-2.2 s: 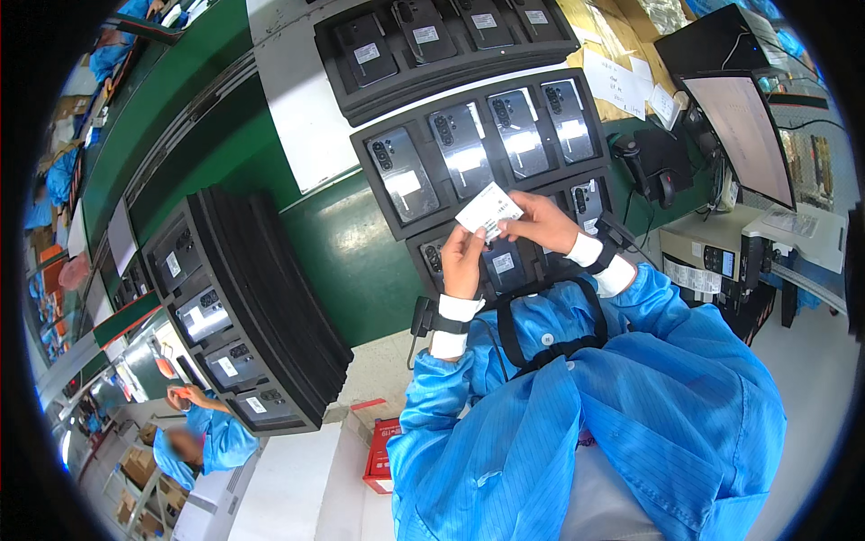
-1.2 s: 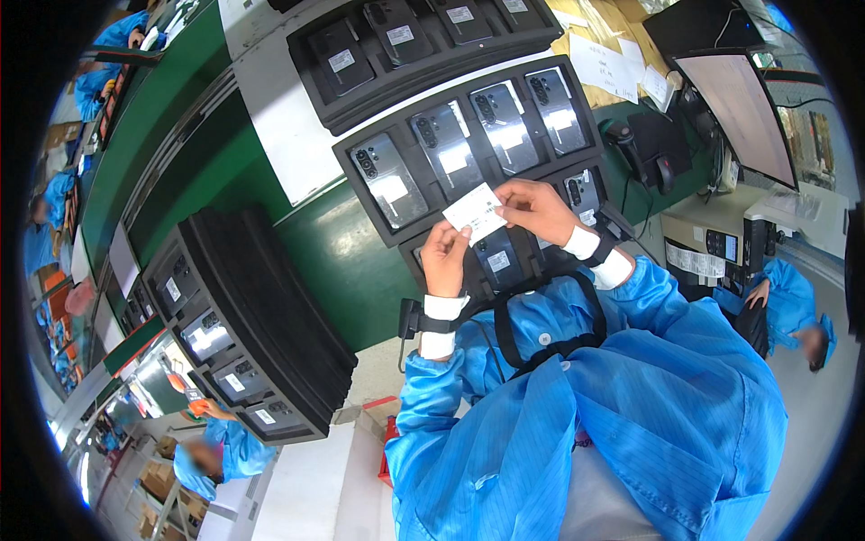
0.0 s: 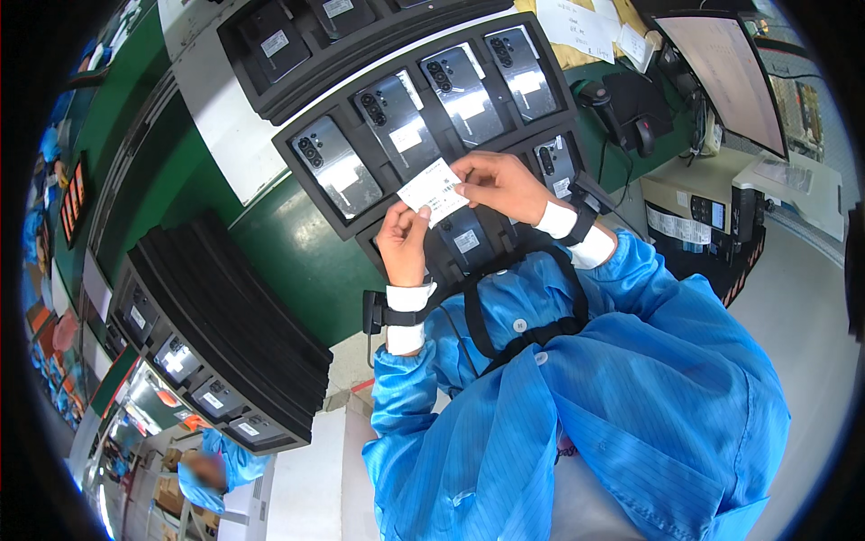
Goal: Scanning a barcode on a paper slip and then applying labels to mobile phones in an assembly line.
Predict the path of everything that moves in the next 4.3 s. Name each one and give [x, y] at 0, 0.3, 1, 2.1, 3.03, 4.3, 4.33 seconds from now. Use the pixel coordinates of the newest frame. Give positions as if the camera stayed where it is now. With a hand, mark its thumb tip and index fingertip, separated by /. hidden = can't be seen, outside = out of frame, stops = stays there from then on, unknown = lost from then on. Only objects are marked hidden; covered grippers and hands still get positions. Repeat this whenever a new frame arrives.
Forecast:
white barcode label: [434, 192] [433, 166] [438, 156] [428, 154] [332, 139] hidden hidden
dark gray smartphone: [337, 168] [337, 168] [337, 168] [329, 157] [317, 173] [331, 171] [332, 167]
left hand: [425, 210]/[418, 199] [347, 212]/[330, 203] [323, 205]/[300, 192] [367, 173]/[316, 161] [343, 198]/[317, 185] [324, 207]/[309, 201] [322, 208]/[307, 202]
right hand: [461, 191]/[450, 178] [460, 165]/[451, 151] [461, 152]/[456, 138] [451, 152]/[445, 138] [359, 139]/[351, 112] [543, 91]/[548, 78] [543, 91]/[547, 78]

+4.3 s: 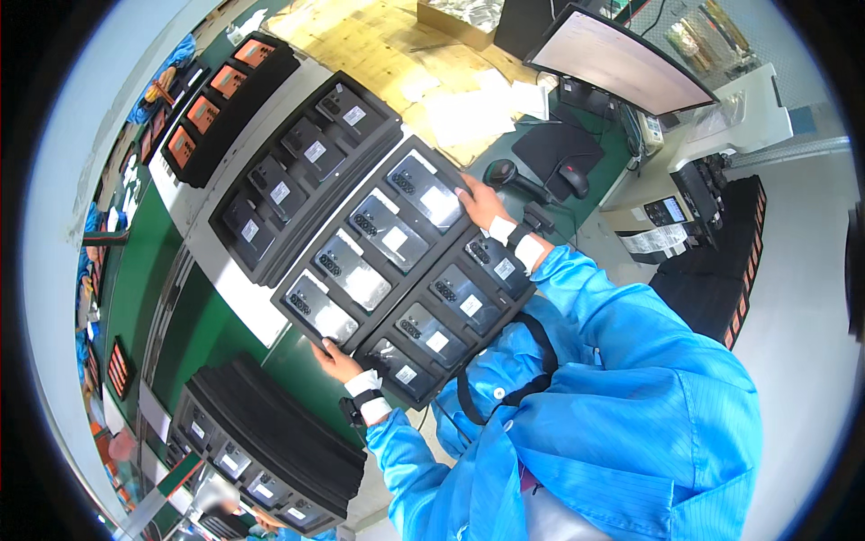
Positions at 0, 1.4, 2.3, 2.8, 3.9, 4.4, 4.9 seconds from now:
black foam phone tray: [372, 248] [363, 248] [383, 280] [338, 252] [389, 236] [389, 236] hidden
black foam phone tray: [445, 315] [445, 315] [445, 315] [445, 315] [436, 325] [389, 271] [349, 238]
dark gray smartphone: [322, 308] [315, 307] [333, 341] [298, 307] [317, 300] [317, 300] hidden
dark gray smartphone: [496, 262] [496, 262] [496, 262] [496, 262] [494, 276] [449, 203] [408, 181]
dark gray smartphone: [464, 299] [464, 299] [464, 299] [464, 299] [455, 315] [410, 250] [363, 222]
dark gray smartphone: [430, 335] [430, 335] [430, 335] [430, 335] [422, 349] [372, 297] [326, 265]
dark gray smartphone: [400, 368] [400, 368] [400, 368] [400, 368] [393, 374] [339, 338] [297, 305]
left hand: [324, 340]/[314, 337] [327, 338]/[318, 334] [357, 379]/[351, 373] [307, 330]/[307, 331] [379, 389]/[382, 387] [330, 360]/[325, 359] [300, 333]/[297, 332]
right hand: [458, 189]/[461, 174] [460, 186]/[461, 170] [508, 218]/[506, 204] [448, 180]/[451, 168] [528, 273]/[521, 246] [473, 191]/[468, 172] [545, 242]/[539, 238]

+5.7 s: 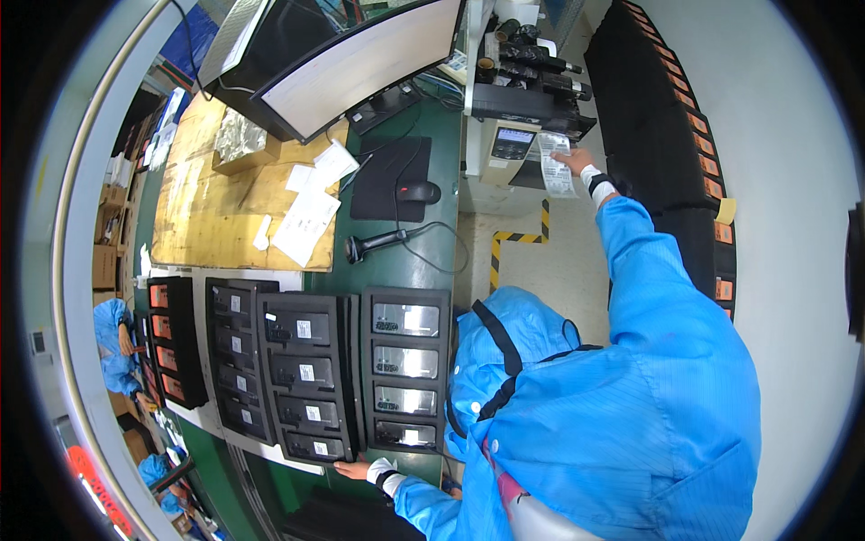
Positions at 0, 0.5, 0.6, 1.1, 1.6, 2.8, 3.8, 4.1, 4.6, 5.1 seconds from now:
white barcode label strip: [557, 165] [554, 161] [556, 160] [463, 294] [333, 407] [334, 399] [336, 400] [336, 406] [362, 434] [377, 403]
black barcode scanner: [372, 243] [372, 243] [372, 243] [372, 243] [369, 239] [422, 383] [386, 334] [383, 248] stops
left hand: [330, 462]/[332, 461] [340, 460]/[340, 462] [342, 459]/[341, 462] [395, 367]/[374, 352] [317, 451]/[315, 448] [327, 444]/[320, 443] [330, 441]/[322, 441] [333, 446]/[324, 446] [359, 457]/[351, 453] [374, 409]/[351, 396]
right hand: [549, 155]/[555, 157] [549, 149]/[553, 149] [550, 150]/[559, 149] [462, 301]/[451, 287] [383, 254]/[362, 222] [441, 377]/[406, 373] [406, 335]/[378, 316] [398, 253]/[379, 225] [389, 392]/[365, 388] [388, 387]/[380, 379]

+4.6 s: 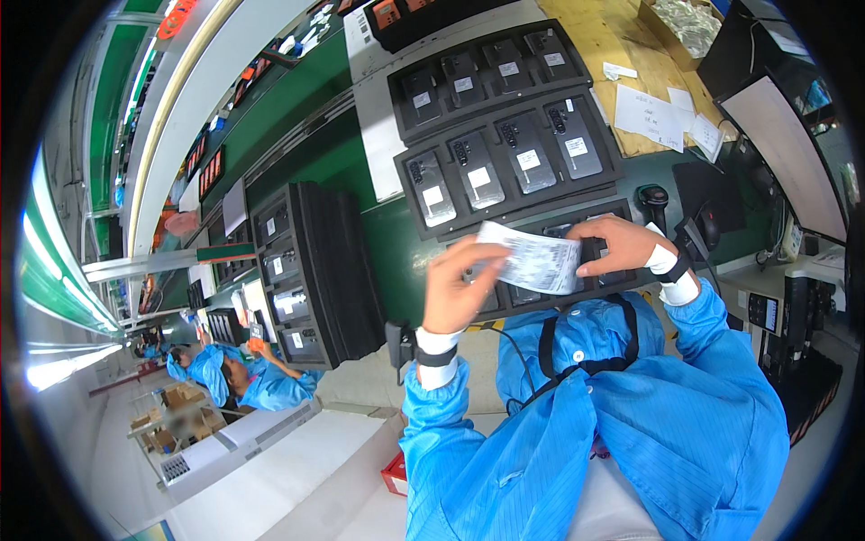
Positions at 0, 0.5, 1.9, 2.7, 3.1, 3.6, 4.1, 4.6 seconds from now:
white barcode label strip: [530, 258] [564, 263] [568, 226] [569, 185] [571, 186] [552, 222] [542, 243] [540, 224]
white barcode label: hidden hidden [620, 212] [569, 117] [574, 114] hidden hidden hidden
dark gray smartphone: [573, 138] [573, 138] [573, 138] [554, 123] [560, 125] [577, 136] stops
left hand: [499, 265]/[504, 254] [555, 260]/[556, 229] [572, 205]/[566, 204] [571, 178]/[570, 174] [575, 177]/[573, 173] [545, 216]/[536, 216] [547, 229]/[544, 218] [543, 214]/[537, 212]
right hand: [582, 272]/[564, 239] [582, 267]/[580, 253] [627, 207]/[626, 203] [581, 134]/[578, 120] [585, 137]/[582, 120] [584, 221]/[591, 216] [555, 212]/[559, 212] [562, 196]/[566, 197]

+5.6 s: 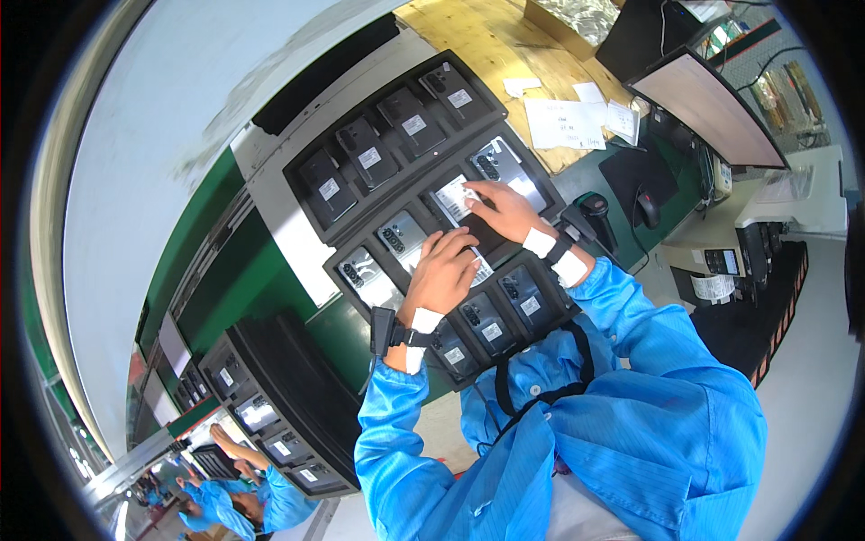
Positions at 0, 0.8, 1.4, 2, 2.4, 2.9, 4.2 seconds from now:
white barcode label strip: [478, 268] [475, 293] [479, 318] [464, 297] [446, 276] [429, 291] [450, 300]
white barcode label: hidden hidden hidden [507, 249] [477, 220] [409, 230] hidden
dark gray smartphone: [439, 216] [459, 212] stops
dark gray smartphone: [404, 241] [404, 241] [404, 241] [404, 241] [401, 235] [388, 256] [412, 246]
left hand: [477, 265]/[473, 262] [471, 292]/[464, 288] [470, 312]/[465, 304] [460, 290]/[455, 285] [445, 260]/[444, 252] [427, 282]/[426, 279] [444, 311]/[452, 303]
right hand: [469, 207]/[465, 196] [492, 296]/[496, 280] [478, 298]/[479, 292] [506, 242]/[511, 237] [489, 216]/[486, 208] [435, 235]/[422, 218] [466, 298]/[458, 284]

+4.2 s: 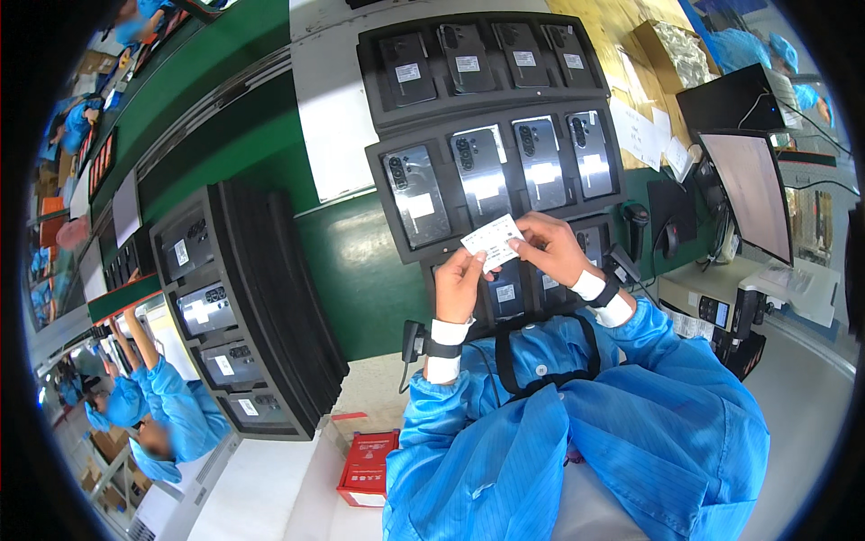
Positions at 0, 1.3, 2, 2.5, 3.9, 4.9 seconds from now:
black foam phone tray: [528, 284] [528, 284] [528, 284] [528, 284] [479, 164] [439, 144]
white barcode label strip: [493, 242] [486, 217] [419, 158] hidden hidden hidden
dark gray smartphone: [416, 196] [408, 181] [399, 190] [403, 195] hidden hidden
left hand: [482, 252]/[491, 247] [436, 218]/[420, 204] [427, 219]/[415, 219] [386, 257]/[373, 245] [368, 205]/[341, 199] [339, 205]/[315, 203]
right hand: [515, 246]/[509, 228] [509, 224]/[505, 193] [429, 211]/[419, 178] [600, 215]/[603, 199] [618, 165]/[622, 150] [683, 326]/[679, 324]

